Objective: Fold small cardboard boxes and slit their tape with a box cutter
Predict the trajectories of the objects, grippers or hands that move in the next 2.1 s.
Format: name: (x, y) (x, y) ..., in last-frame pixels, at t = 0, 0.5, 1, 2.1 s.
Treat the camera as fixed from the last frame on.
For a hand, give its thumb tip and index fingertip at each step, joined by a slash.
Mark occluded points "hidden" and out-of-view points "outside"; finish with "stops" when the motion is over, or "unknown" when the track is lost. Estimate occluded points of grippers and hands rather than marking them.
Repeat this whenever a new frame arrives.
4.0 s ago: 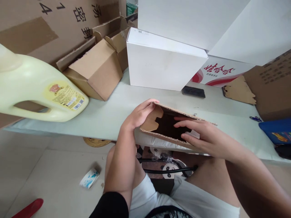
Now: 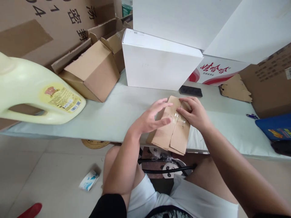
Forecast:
white box cutter: hidden hidden (223, 125) (198, 142)
left hand: (170, 120)/(170, 107) (172, 125)/(173, 110) (173, 124)/(173, 110) (176, 127)/(176, 112)
right hand: (178, 107)/(178, 100) (184, 125)/(184, 124) (207, 122)/(217, 121) (183, 126)/(187, 123)

